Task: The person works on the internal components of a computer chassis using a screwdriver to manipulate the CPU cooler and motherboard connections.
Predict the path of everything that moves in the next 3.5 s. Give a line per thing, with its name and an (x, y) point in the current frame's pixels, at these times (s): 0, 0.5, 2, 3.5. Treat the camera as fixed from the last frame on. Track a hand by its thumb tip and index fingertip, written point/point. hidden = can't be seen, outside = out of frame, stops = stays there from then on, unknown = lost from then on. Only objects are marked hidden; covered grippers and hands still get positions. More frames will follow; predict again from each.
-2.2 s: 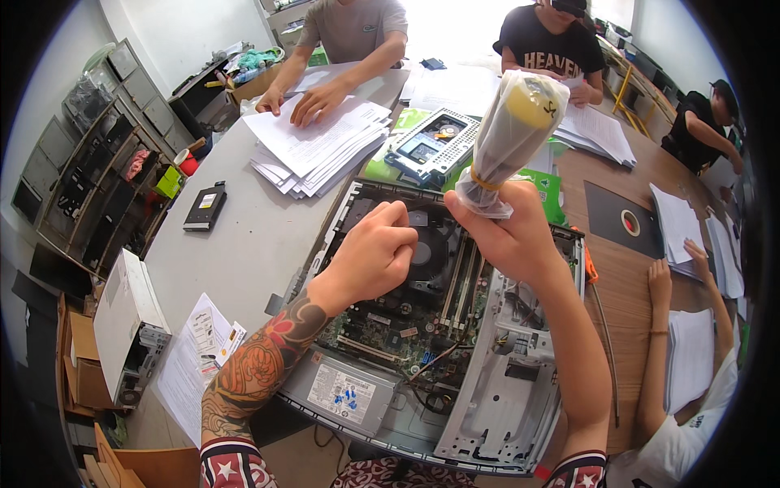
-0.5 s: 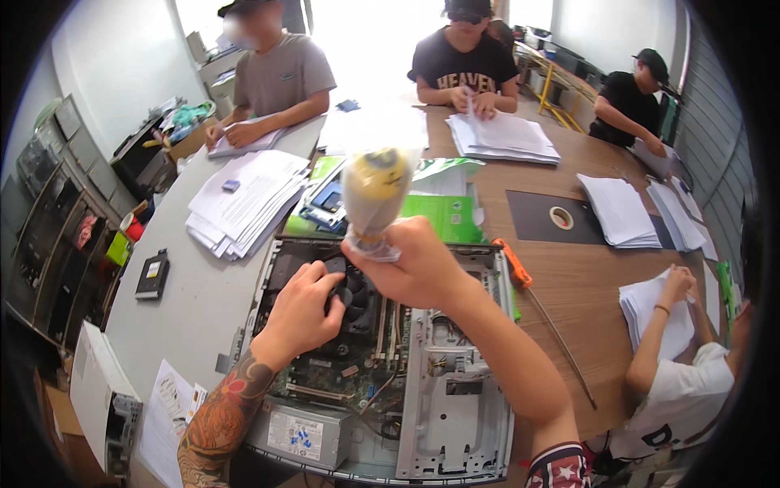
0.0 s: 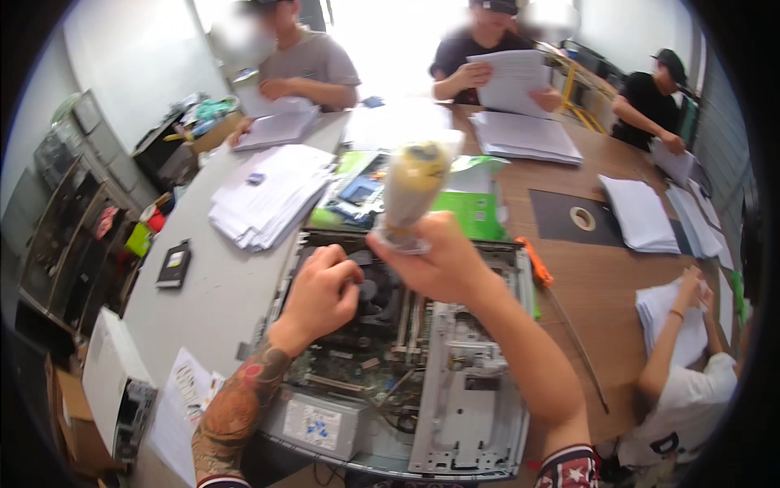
screwdriver with plastic-wrapped yellow and black handle: (408, 204) (422, 203) (419, 200) (432, 189)
left hand: (351, 283)/(354, 282) (357, 286)/(359, 284) (355, 286)/(371, 277) (356, 288)/(370, 283)

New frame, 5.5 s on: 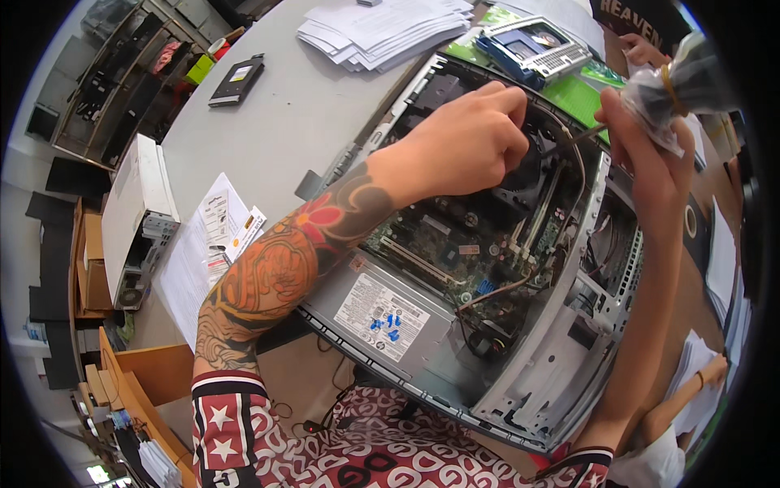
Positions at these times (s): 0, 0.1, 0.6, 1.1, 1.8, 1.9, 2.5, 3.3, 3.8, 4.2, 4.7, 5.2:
screwdriver with plastic-wrapped yellow and black handle: (658, 95) (657, 94) (657, 107) (680, 128) (698, 162) (701, 171) (687, 158) (687, 155) (680, 139) (692, 141) (702, 153) (677, 138)
hinged metal expansion slot latch: (317, 183) (317, 183) (317, 183) (317, 183) (317, 183) (317, 183) (335, 191) (322, 179) (330, 179) (331, 184) (350, 191) (328, 189)
black CPU cooler fan: (522, 161) (513, 161) (507, 160) stops
left hand: (492, 150)/(506, 165) (485, 146)/(510, 161) (485, 143)/(496, 153) (458, 150)/(468, 156) (366, 74)/(393, 78) (343, 88)/(359, 85) (360, 166)/(351, 159) (363, 159)/(361, 145) (358, 142)/(360, 139) (321, 171)/(316, 179) (324, 206)/(328, 211) (304, 197)/(314, 206)
right hand: (603, 102)/(604, 114) (604, 104)/(600, 104) (632, 97)/(619, 100) (655, 105)/(637, 116) (694, 140)/(670, 167) (699, 148)/(680, 179) (675, 135)/(659, 168) (670, 130)/(656, 163) (643, 116)/(638, 127) (657, 110)/(646, 136) (675, 124)/(664, 137) (626, 117)/(622, 130)

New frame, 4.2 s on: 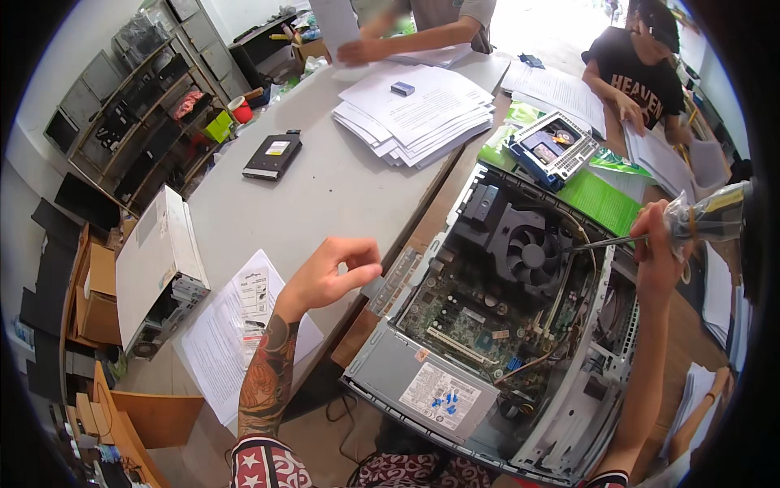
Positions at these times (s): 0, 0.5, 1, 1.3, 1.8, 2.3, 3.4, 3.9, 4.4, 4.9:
screwdriver with plastic-wrapped yellow and black handle: (680, 224) (688, 228) (668, 225) (671, 222) (680, 217) (669, 212) (688, 222) (684, 229) (678, 212) (669, 217)
left hand: (379, 267)/(370, 271) (375, 296)/(377, 300) (361, 288)/(365, 295) (395, 310)/(411, 295) (399, 312)/(409, 292) (397, 291)/(369, 287) (394, 292)/(402, 288) (412, 294)/(411, 291) (400, 290)/(406, 287) (396, 286)/(412, 284)
right hand: (653, 206)/(644, 227) (668, 211)/(658, 222) (629, 216)/(626, 226) (633, 208)/(630, 222) (645, 203)/(637, 223) (636, 202)/(627, 219) (679, 210)/(663, 232) (672, 224)/(657, 254) (673, 206)/(659, 239) (660, 204)/(650, 237)

